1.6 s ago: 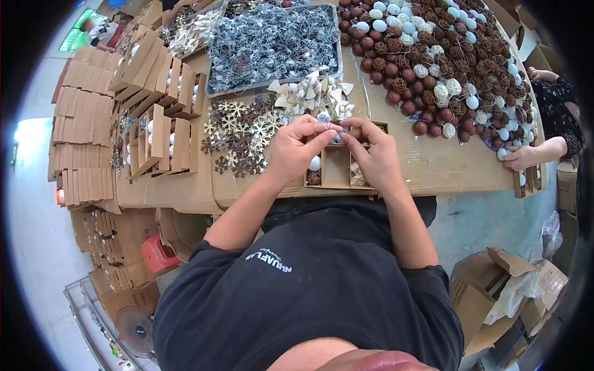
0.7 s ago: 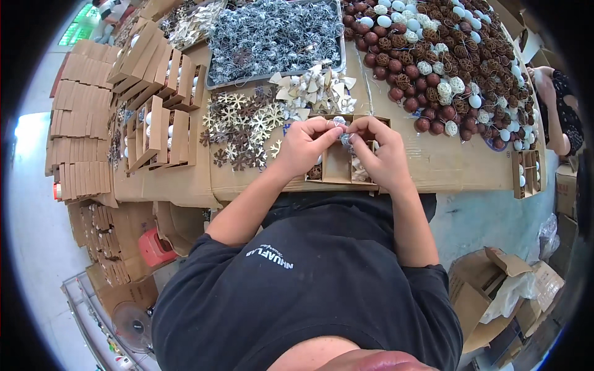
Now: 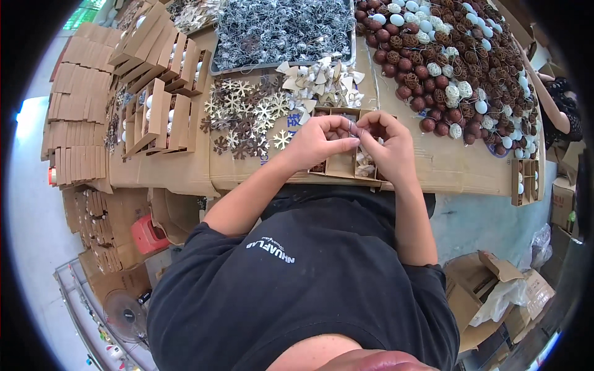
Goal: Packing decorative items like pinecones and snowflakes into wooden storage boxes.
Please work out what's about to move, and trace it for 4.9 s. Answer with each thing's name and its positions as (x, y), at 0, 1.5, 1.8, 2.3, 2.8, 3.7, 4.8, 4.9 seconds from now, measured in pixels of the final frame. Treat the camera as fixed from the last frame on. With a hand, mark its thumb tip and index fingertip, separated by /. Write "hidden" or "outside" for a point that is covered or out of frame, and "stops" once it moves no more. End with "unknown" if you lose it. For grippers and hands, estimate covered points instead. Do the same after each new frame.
bunch of small frosted pinecones: (351, 132) (338, 127) (337, 123) (331, 137) (268, 123) (246, 115) (255, 96) (250, 98)
left hand: (354, 136)/(355, 133) (335, 120)/(339, 125) (345, 137)/(345, 132) (326, 131)/(329, 138) (253, 123)/(266, 118) (218, 139)/(238, 97) (281, 92)/(295, 86) (296, 101)/(310, 91)
right hand: (361, 130)/(362, 125) (342, 137)/(347, 131) (348, 135)/(352, 132) (345, 132)/(345, 130) (348, 54)/(350, 40) (357, 7)/(355, 11) (352, 48)/(342, 52) (328, 68)/(323, 70)

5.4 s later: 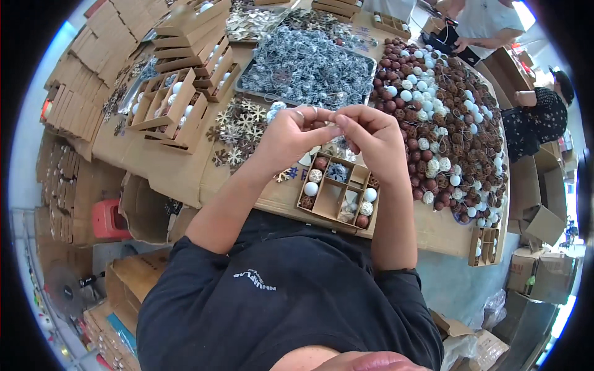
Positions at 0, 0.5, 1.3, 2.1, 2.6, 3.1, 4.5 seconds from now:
bunch of small frosted pinecones: (277, 112) (256, 136) (232, 166) (217, 162) (223, 174) (248, 179) (340, 171)
left hand: (337, 126)/(338, 123) (326, 141)/(327, 156) (218, 183)/(214, 180) (200, 156)/(196, 156) (204, 169)/(201, 170) (238, 181)/(238, 183) (350, 151)/(349, 161)
right hand: (339, 118)/(334, 116) (349, 132)/(345, 124) (333, 175)/(336, 169) (338, 163)/(342, 159) (348, 89)/(350, 90) (350, 114)/(356, 119) (357, 160)/(363, 137)

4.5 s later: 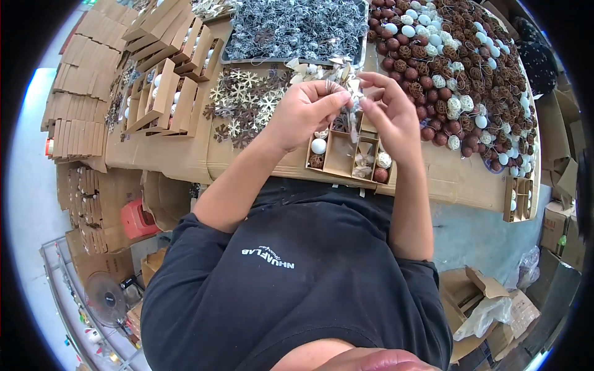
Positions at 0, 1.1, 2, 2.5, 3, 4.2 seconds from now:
bunch of small frosted pinecones: (340, 119) (293, 127) (334, 136) (349, 168) (335, 165) (328, 154)
white wooden angel ornament: (354, 125) (349, 107) (380, 70) stops
left hand: (347, 95)/(349, 106) (271, 121)/(287, 126) (325, 119)/(325, 110) (355, 178)/(361, 166) (339, 172)/(342, 163) (337, 167)/(344, 157)
right hand: (359, 104)/(362, 77) (341, 118)/(349, 108) (341, 128)/(342, 120) (369, 173)/(366, 174) (360, 182)/(350, 187) (342, 167)/(342, 162)

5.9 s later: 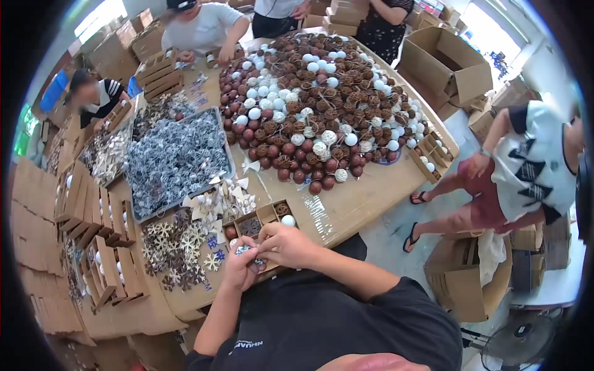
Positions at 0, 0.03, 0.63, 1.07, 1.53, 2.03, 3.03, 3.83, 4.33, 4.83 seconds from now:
bunch of small frosted pinecones: (247, 253) (247, 253) (248, 250) (245, 251) (254, 251) (265, 215) (276, 217) hidden hidden hidden
left hand: (252, 248)/(251, 246) (254, 249)/(253, 246) (261, 248)/(256, 245) (261, 249)/(256, 245) (269, 250)/(264, 249) (271, 216)/(265, 209) (278, 221)/(277, 212) (280, 220)/(280, 204) (282, 219)/(280, 204) (282, 216)/(274, 193)
right hand: (261, 257)/(258, 251) (263, 257)/(260, 251) (265, 253)/(263, 248) (265, 251)/(268, 246) (271, 253)/(274, 241) (318, 197)/(322, 200) (315, 204)/(319, 206) stops

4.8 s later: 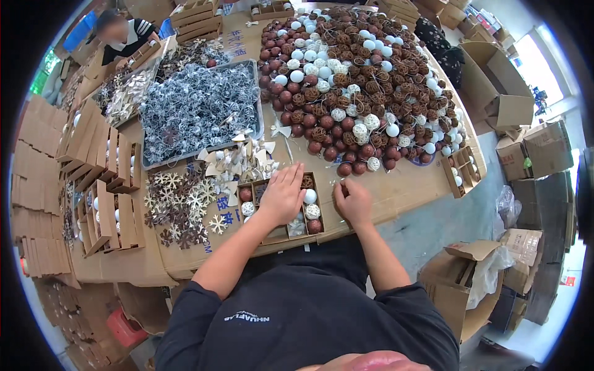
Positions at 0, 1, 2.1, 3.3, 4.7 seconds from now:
left hand: (303, 191)/(301, 164) (317, 197)/(303, 157) (323, 200)/(305, 159) (324, 220)/(295, 181) (247, 235)/(246, 227)
right hand: (338, 185)/(343, 188) (338, 183)/(342, 187) (337, 184)/(342, 186) (342, 182)/(345, 186) (289, 180)/(294, 175)

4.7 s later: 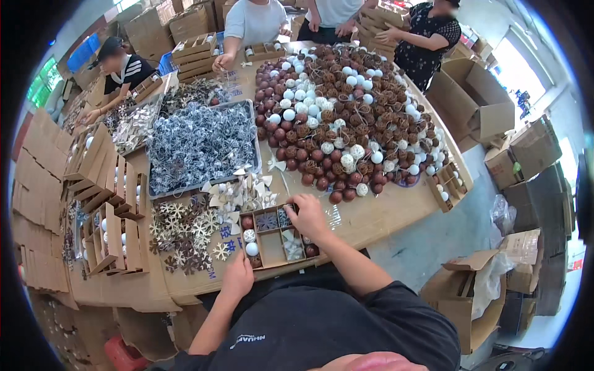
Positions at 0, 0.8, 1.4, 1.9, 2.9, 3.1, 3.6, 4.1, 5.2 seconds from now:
divided cardboard ornament box: (279, 237) (280, 233) (272, 235) (176, 210) (90, 227) (97, 227) stops
bunch of small frosted pinecones: (284, 218) (284, 218) (284, 208) (156, 185) (79, 213) (88, 214) hidden hidden hidden
left hand: (248, 260)/(247, 253) (247, 251)/(243, 257) (230, 255)/(224, 263) (134, 254)/(132, 267) (75, 261)/(81, 264) (79, 258)/(84, 263) (73, 247)/(86, 262) (243, 347)/(245, 349) (234, 296)/(234, 296)
right hand: (287, 208)/(291, 203) (289, 200)/(292, 198) (317, 206)/(321, 210) (328, 206)/(331, 211) (323, 202)/(326, 207) (323, 203)/(327, 208) (317, 208)/(321, 212) (320, 218)/(325, 222) (317, 218)/(323, 222)

